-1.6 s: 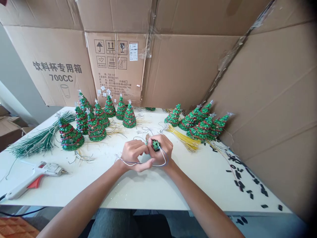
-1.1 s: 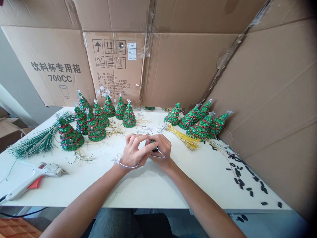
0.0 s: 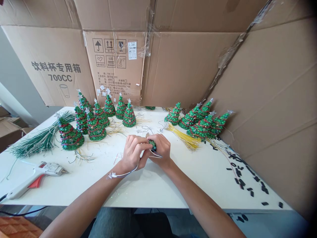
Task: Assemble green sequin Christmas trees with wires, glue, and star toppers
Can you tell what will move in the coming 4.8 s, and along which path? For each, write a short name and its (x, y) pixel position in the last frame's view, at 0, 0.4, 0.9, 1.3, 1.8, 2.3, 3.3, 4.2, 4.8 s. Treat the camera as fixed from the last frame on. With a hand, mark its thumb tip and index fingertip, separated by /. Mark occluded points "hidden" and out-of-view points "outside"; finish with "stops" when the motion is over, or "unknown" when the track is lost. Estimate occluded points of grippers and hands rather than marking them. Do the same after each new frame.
silver star topper with wire stem: (112, 175) (114, 179) (113, 179) (112, 178) (111, 178) (112, 179) (114, 186) (113, 187) (122, 179)
left hand: (148, 147)/(152, 146) (151, 149)/(155, 149) (150, 150)/(158, 148) (151, 149)/(155, 150) (154, 152)/(156, 148) (149, 147)/(154, 147) (147, 147)/(159, 148) (149, 146)/(156, 145) (148, 146)/(150, 146)

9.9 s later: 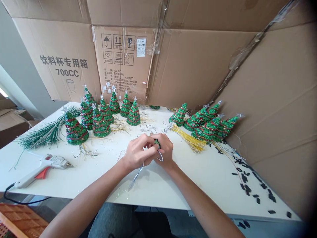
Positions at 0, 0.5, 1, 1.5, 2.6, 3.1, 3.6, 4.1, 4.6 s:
silver star topper with wire stem: (132, 184) (131, 183) (127, 182) (129, 182) (131, 179) (126, 179) (133, 179) (125, 179) (126, 179)
left hand: (161, 149)/(157, 150) (154, 144)/(155, 146) (155, 146)/(154, 149) (157, 145)/(154, 150) (155, 148)/(159, 150) (154, 148)/(157, 150) (154, 148)/(160, 152) (155, 147)/(154, 149) (156, 152)/(158, 151)

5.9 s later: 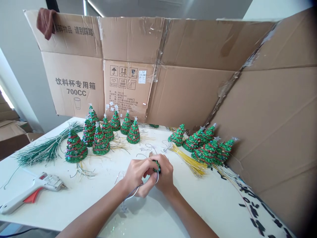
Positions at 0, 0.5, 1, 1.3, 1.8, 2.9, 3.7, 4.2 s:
silver star topper with wire stem: (122, 207) (125, 205) (125, 204) (127, 204) (132, 204) (142, 209) (139, 208) (136, 210)
left hand: (155, 175)/(157, 173) (153, 174)/(158, 176) (155, 171)/(159, 171) (158, 174)/(159, 170) (157, 174)/(158, 172) (155, 167)/(153, 172) (152, 167)/(152, 172) (150, 167)/(148, 176)

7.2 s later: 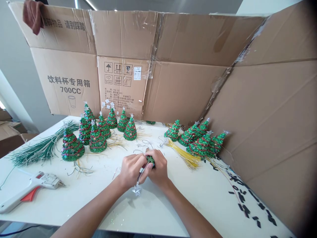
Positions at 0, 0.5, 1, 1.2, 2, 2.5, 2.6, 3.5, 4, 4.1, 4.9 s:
silver star topper with wire stem: (137, 191) (137, 190) (138, 187) (135, 185) (139, 179) (141, 178) (140, 178) (144, 172) (143, 169) (143, 169) (145, 167)
left hand: (148, 162)/(145, 170) (149, 163)/(145, 170) (149, 164)/(144, 170) (146, 161)/(144, 169) (148, 164)/(142, 172) (148, 163)/(143, 171) (147, 162)/(143, 171) (153, 170)/(145, 170) (149, 164)/(144, 169) (151, 165)/(145, 168) (150, 169)/(146, 169)

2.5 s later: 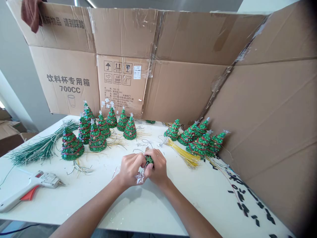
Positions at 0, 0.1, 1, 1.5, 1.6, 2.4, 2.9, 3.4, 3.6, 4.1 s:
silver star topper with wire stem: (140, 177) (139, 177) (143, 171) (142, 168) (143, 168) (144, 166) (143, 169) (145, 168) (144, 169) hidden
left hand: (147, 163)/(143, 170) (146, 161)/(143, 170) (152, 169)/(144, 169) (149, 164)/(144, 168) (150, 165)/(145, 168) (149, 168)/(145, 169) (144, 175)/(141, 171) (146, 166)/(143, 170) stops

